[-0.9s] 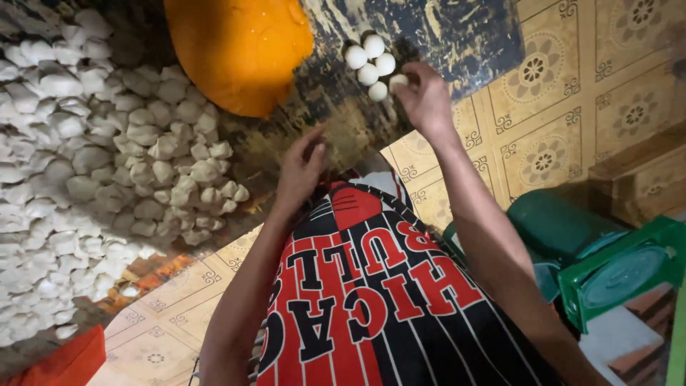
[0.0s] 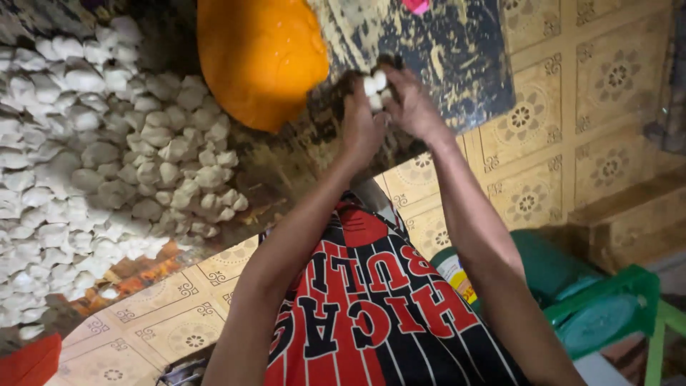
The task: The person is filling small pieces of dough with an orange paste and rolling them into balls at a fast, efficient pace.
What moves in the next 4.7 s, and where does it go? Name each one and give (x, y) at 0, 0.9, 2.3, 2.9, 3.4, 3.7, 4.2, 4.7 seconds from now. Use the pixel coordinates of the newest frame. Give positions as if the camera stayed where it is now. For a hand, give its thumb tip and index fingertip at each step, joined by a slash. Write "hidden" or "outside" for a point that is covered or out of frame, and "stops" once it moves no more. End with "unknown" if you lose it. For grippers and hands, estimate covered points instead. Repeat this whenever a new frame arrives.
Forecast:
cluster of white dough balls: (376, 90) (365, 115) (369, 126) (381, 125) (389, 134) (378, 142) (368, 146) (378, 140)
pink-handled knife: (416, 5) (391, 43) (385, 144) (411, 164) (420, 129) (414, 138) hidden hidden
left hand: (386, 113)/(361, 77) (366, 134)/(352, 101) (373, 127)/(367, 107) (361, 126)/(378, 86) (389, 159)/(384, 118) (370, 179)/(347, 138) (354, 164)/(349, 145) (370, 157)/(367, 135)
right hand: (383, 103)/(378, 72) (397, 50)/(387, 54) (389, 154)/(379, 131) (412, 157)/(408, 156) (413, 131)/(408, 130) (405, 156)/(407, 150) (372, 200)/(361, 169) (403, 200)/(393, 174)

